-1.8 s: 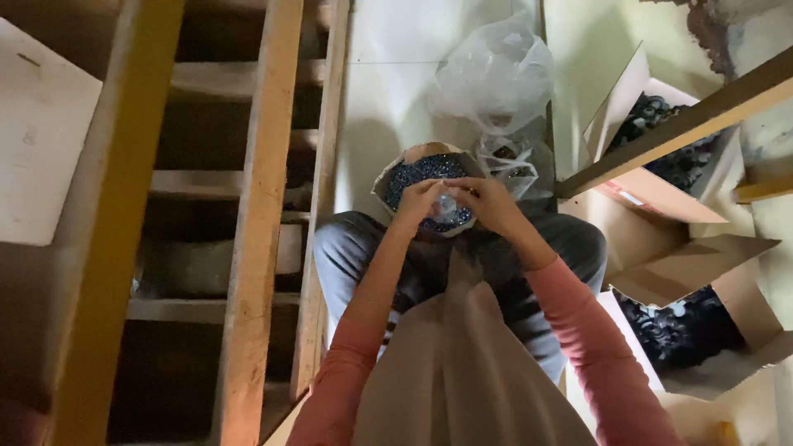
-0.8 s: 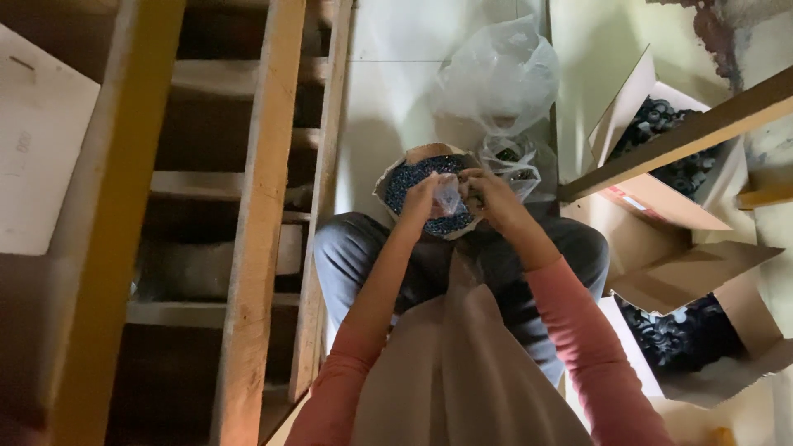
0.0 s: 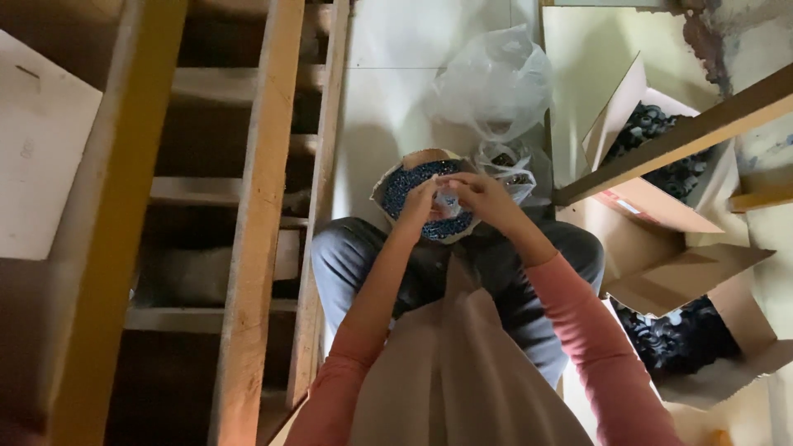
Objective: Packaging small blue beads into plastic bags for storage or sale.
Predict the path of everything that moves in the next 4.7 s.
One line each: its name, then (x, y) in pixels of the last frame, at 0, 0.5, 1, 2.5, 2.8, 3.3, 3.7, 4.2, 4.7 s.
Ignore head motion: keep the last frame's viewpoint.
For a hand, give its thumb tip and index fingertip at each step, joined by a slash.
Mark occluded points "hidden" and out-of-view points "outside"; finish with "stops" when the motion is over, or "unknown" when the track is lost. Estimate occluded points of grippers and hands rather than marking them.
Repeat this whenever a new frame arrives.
left hand: (441, 178)/(438, 177) (438, 193)/(450, 185) (436, 193)/(448, 183) (447, 195)/(446, 184) (442, 188)/(445, 181) (432, 181)/(444, 179) (435, 179)/(443, 178) (433, 179)/(444, 179) (438, 192)/(440, 182)
right hand: (451, 181)/(441, 177) (465, 179)/(459, 189) (458, 195)/(449, 187) (471, 187)/(465, 180) (470, 186)/(462, 177) (474, 187)/(465, 176) (476, 183)/(463, 191) (465, 193)/(466, 183) (460, 187)/(464, 184)

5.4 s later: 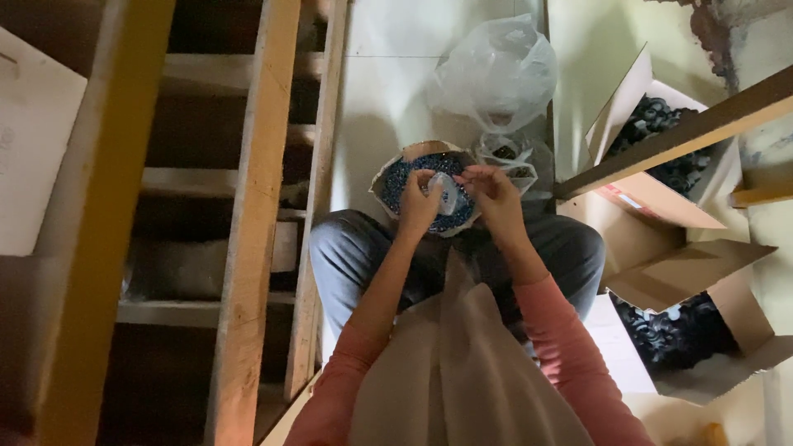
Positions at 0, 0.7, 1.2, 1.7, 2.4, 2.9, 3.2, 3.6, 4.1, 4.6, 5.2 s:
small clear plastic bag of blue beads: (444, 193) (450, 203) (448, 201) (435, 208) (433, 207) (440, 211) (439, 211) (443, 204) (438, 209) (442, 205) (436, 203)
left hand: (441, 182)/(432, 175) (438, 186)/(431, 180) (437, 195)/(436, 172) (424, 196)/(430, 190) (428, 197)/(427, 190) (431, 200)/(430, 205) (431, 199)/(429, 200) (433, 189)/(428, 185) (425, 199)/(426, 192) (432, 196)/(438, 185) (436, 207)/(430, 189)
right hand: (470, 187)/(469, 168) (459, 195)/(458, 199) (452, 196)/(451, 194) (457, 177)/(449, 158) (442, 184)/(438, 180) (464, 169)/(458, 168) (463, 170)/(460, 177) (465, 183)/(450, 181) (447, 199)/(437, 192) (457, 199)/(447, 195) (450, 204)/(450, 203)

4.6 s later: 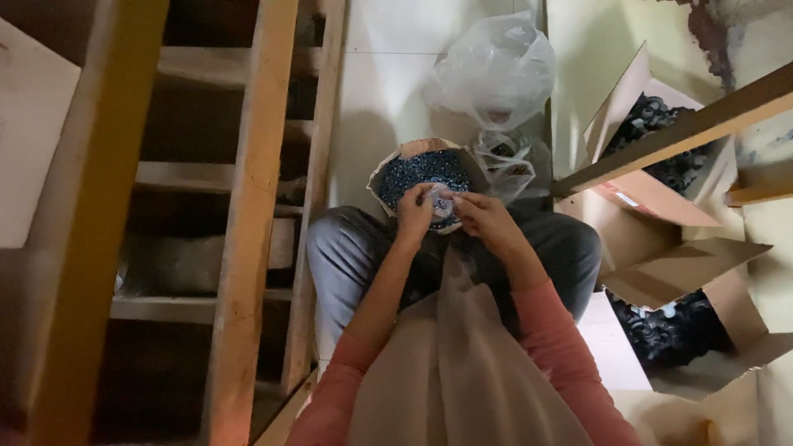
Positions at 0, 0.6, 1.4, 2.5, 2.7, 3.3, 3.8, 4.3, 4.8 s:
left hand: (429, 196)/(436, 185) (433, 206)/(427, 189) (432, 195)/(428, 196) (435, 205)/(444, 203) (438, 208)/(452, 192) stops
right hand: (454, 198)/(444, 194) (448, 204)/(447, 202) (468, 198)/(459, 191) (484, 186)/(471, 176) (476, 183)/(461, 189) (466, 185)/(455, 190) (468, 185)/(468, 202) (462, 199)/(457, 187) (479, 178)/(459, 199)

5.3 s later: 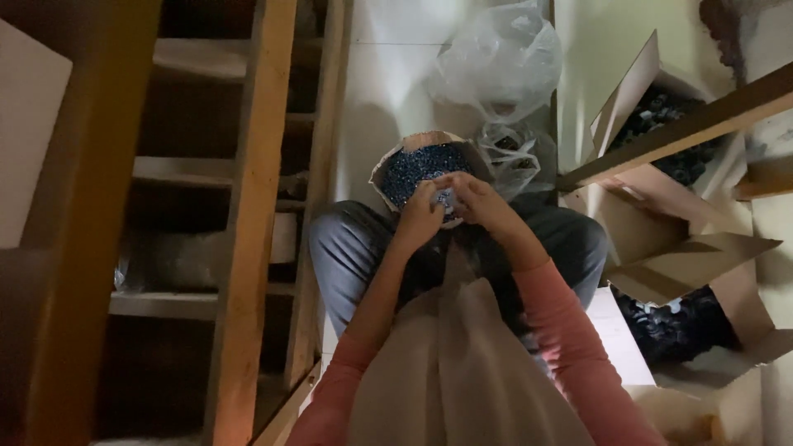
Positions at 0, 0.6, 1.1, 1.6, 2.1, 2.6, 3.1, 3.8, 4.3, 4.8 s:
small clear plastic bag of blue beads: (447, 201) (452, 200) (450, 197) (448, 202) (451, 197) (446, 201) (448, 200) (447, 199) (444, 197) (442, 172)
left hand: (437, 206)/(442, 196) (439, 207)/(456, 184) (434, 209)/(452, 184) (435, 207)/(451, 185) (437, 208)/(451, 185) (437, 208)/(447, 189) (433, 208)/(451, 185) (434, 208)/(451, 183) (432, 206)/(450, 181) (429, 180)/(444, 154)
right hand: (451, 173)/(438, 175) (468, 182)/(463, 182) (478, 188)/(471, 178) (448, 196)/(451, 185) (480, 186)/(466, 193) (461, 197)/(444, 182) (462, 183)/(457, 182) (463, 195)/(464, 176) (454, 189)/(459, 173) (453, 192)/(451, 163)

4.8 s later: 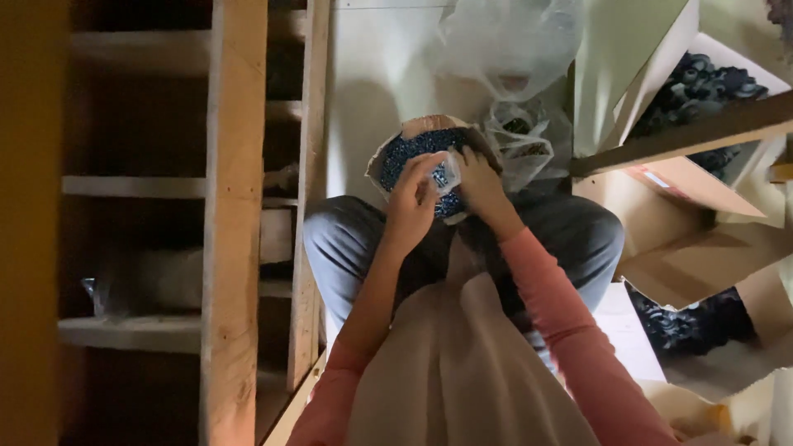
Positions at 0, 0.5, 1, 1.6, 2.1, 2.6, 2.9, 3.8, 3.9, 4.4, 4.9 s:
small clear plastic bag of blue beads: (442, 173) (434, 166) (436, 174) (443, 190) (448, 188) (445, 189) (448, 191) (444, 193) (443, 193) (448, 188) (443, 179)
left hand: (428, 181)/(444, 153) (422, 174)/(434, 147) (423, 182)/(437, 153) (437, 199)/(448, 167) (436, 200)/(448, 168) (434, 201)/(447, 169) (435, 199)/(449, 168) (436, 201)/(448, 170) (433, 198)/(445, 168) (436, 196)/(450, 165) (433, 195)/(441, 159)
right hand: (457, 182)/(454, 150) (458, 191)/(453, 174) (480, 180)/(471, 175) (457, 184)/(456, 173) (478, 174)/(461, 180) (470, 182)/(458, 164) (473, 183)/(462, 168) (450, 189)/(449, 142) (449, 180)/(448, 139) (488, 156)/(463, 132) (471, 158)/(469, 143)

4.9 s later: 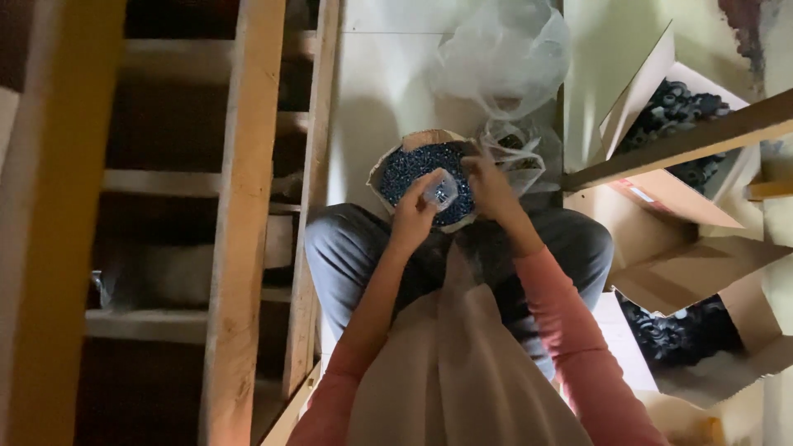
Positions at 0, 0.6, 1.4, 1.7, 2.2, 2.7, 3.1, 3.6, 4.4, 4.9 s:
small clear plastic bag of blue beads: (441, 190) (430, 174) (429, 183) (437, 187) (441, 195) (443, 194) (442, 194) (444, 193) (429, 170) (420, 167)
left hand: (431, 205)/(440, 170) (421, 187)/(429, 152) (417, 196)/(427, 159) (425, 200)/(435, 163) (428, 205)/(443, 168) (431, 207)/(445, 172) (430, 204)/(444, 169) (430, 206)/(440, 171) (423, 178)/(418, 147) (410, 180)/(410, 146)
right hand: (468, 172)/(465, 158) (453, 194)/(450, 186) (449, 202)/(450, 195) (477, 196)/(466, 190) (454, 190)/(450, 178) (453, 188)/(454, 180) (457, 186)/(450, 174) (450, 179)/(442, 169) (441, 204)/(444, 173) (434, 203)/(425, 194)

